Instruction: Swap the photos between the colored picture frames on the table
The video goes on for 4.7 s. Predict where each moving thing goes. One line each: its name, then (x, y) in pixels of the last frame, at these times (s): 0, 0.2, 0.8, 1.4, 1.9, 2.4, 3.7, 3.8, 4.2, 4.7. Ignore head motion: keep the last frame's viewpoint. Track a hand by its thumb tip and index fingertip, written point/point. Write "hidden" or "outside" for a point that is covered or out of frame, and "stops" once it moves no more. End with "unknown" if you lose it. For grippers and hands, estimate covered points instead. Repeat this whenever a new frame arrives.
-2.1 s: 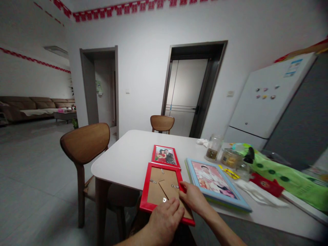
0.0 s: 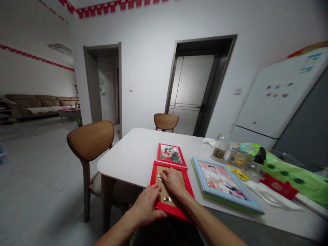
red picture frame: (172, 190) (172, 190) (172, 190) (178, 201) (173, 190) stops
brown backing board: (169, 189) (169, 189) (171, 187) (169, 179) (138, 173) (137, 174) stops
purple wedding photo with cream paper insert: hidden hidden hidden hidden (173, 188) (174, 188) (151, 181) (151, 181) (153, 181) (149, 161)
left hand: (165, 218)/(164, 193) (165, 220)/(163, 194) (165, 219)/(163, 198) (159, 186)/(155, 172) (128, 173)/(129, 166) (139, 177)/(140, 168) (137, 190)/(134, 179) (137, 191)/(134, 180) (150, 197)/(157, 186) (142, 166)/(145, 163)
right hand: (163, 173)/(164, 174) (169, 171)/(170, 172) (172, 191)/(172, 184) (172, 182)/(169, 172) (188, 189)/(187, 183) (191, 192)/(190, 179) (192, 191)/(193, 186) (192, 191)/(193, 187) (192, 194)/(193, 188) (190, 191)/(189, 184)

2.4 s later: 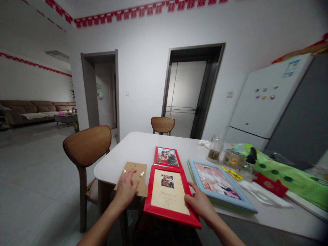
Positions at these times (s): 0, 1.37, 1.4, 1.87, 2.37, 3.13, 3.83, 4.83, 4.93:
purple wedding photo with cream paper insert: (169, 191) (147, 185) (147, 185) (149, 184) (144, 165) (176, 190) (171, 190) stops
left hand: (136, 182)/(137, 172) (134, 195)/(132, 184) (134, 195)/(131, 184) (147, 202)/(154, 190) (138, 170)/(142, 167) (160, 203)/(158, 187) (168, 221)/(167, 202) (131, 198)/(137, 183) (125, 194)/(129, 180)
right hand: (187, 195)/(187, 181) (188, 194)/(190, 189) (188, 194)/(190, 189) (188, 196)/(189, 190) (186, 193)/(185, 187) unknown

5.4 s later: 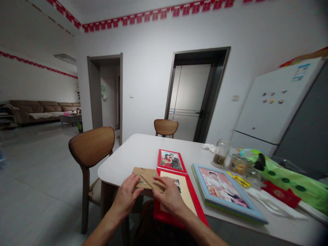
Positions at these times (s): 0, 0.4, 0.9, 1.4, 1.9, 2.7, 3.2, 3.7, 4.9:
brown backing board: (149, 181) (178, 194) (175, 190) (175, 190) (174, 193) (172, 193) (173, 195) (173, 196) (171, 202)
left hand: (140, 188)/(141, 178) (175, 211)/(175, 194) (169, 201)/(174, 193) (171, 204)/(175, 199) (168, 213)/(168, 207) (169, 220)/(167, 202) (168, 221)/(166, 202) (168, 223)/(166, 203) (169, 232)/(166, 212)
right hand: (157, 190)/(154, 178) (194, 212)/(189, 202) (189, 203)/(185, 193) (190, 205)/(186, 197) (184, 210)/(180, 201) (172, 219)/(168, 213) (181, 193)/(177, 189) (182, 190)/(180, 194) (169, 177)/(170, 179)

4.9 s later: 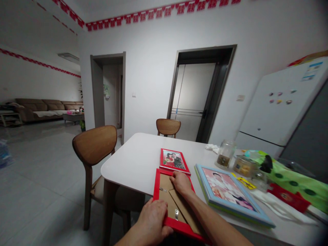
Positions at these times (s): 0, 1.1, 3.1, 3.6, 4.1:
red picture frame: (176, 204) (211, 170) (223, 183) (230, 187) (230, 187)
red picture frame: (174, 161) (174, 161) (174, 161) (174, 160) (176, 183)
purple wedding photo with cream paper insert: hidden (209, 168) (222, 181) (229, 185) (229, 185)
photo of couple in red dress and dark suit: (174, 160) (174, 160) (174, 160) (174, 159) (176, 180)
left hand: (172, 231)/(169, 212) (194, 169)/(186, 163) unknown
right hand: (172, 176)/(173, 179) (202, 182)/(194, 179) (232, 196)/(230, 187) (170, 170)/(170, 164) (172, 201)/(166, 193)

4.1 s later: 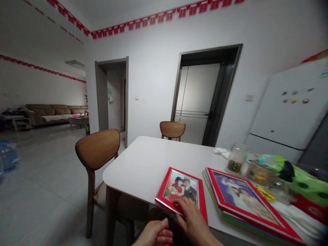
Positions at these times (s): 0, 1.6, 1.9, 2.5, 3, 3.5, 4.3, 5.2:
red picture frame: (183, 193) (181, 206) (182, 205) (182, 206) (181, 207) (181, 205) (185, 213) (178, 203)
brown backing board: hidden (185, 208) (184, 207) (183, 205) (178, 207) (180, 206) (181, 196) (141, 187)
photo of couple in red dress and dark suit: (182, 191) hidden hidden hidden hidden hidden hidden (176, 199)
left hand: (168, 214)/(172, 224) (178, 241)/(173, 221) (178, 242)/(172, 221) (178, 240)/(174, 216) (178, 242)/(173, 218) (178, 239)/(171, 218) (173, 215)/(166, 191) (134, 179)/(133, 172)
right hand: (178, 215)/(172, 205) (194, 197)/(191, 199) (186, 211)/(181, 208) (173, 201)/(169, 199) (170, 185)/(171, 184) (173, 185)/(171, 181) (182, 195)/(178, 185) (197, 212)/(192, 204)

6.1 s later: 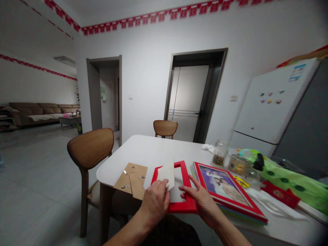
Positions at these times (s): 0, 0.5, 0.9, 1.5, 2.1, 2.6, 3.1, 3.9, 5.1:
red picture frame: (174, 186) (175, 195) (176, 195) (175, 197) (175, 197) (175, 197) (176, 198) (176, 199) (173, 195)
brown backing board: (132, 180) (132, 180) (132, 180) (132, 180) (132, 180) (132, 180) (132, 180) (133, 180) (174, 193)
photo of couple in red dress and dark suit: (167, 174) (149, 186) (150, 188) (151, 188) (149, 167) (173, 185) (176, 193) (176, 194) hidden
left hand: (166, 191)/(169, 180) (140, 195)/(139, 189) (136, 199)/(131, 187) (145, 199)/(151, 188) (144, 177)/(146, 171) (155, 189)/(151, 178) (168, 224)/(166, 206) (118, 193)/(124, 180) (173, 218)/(168, 206)
right hand: (183, 186)/(188, 175) (193, 201)/(193, 196) (194, 196)/(192, 191) (198, 192)/(195, 186) (176, 192)/(173, 188) (186, 182)/(180, 177) (185, 184)/(179, 184) (151, 191)/(151, 184) (186, 207)/(182, 201)

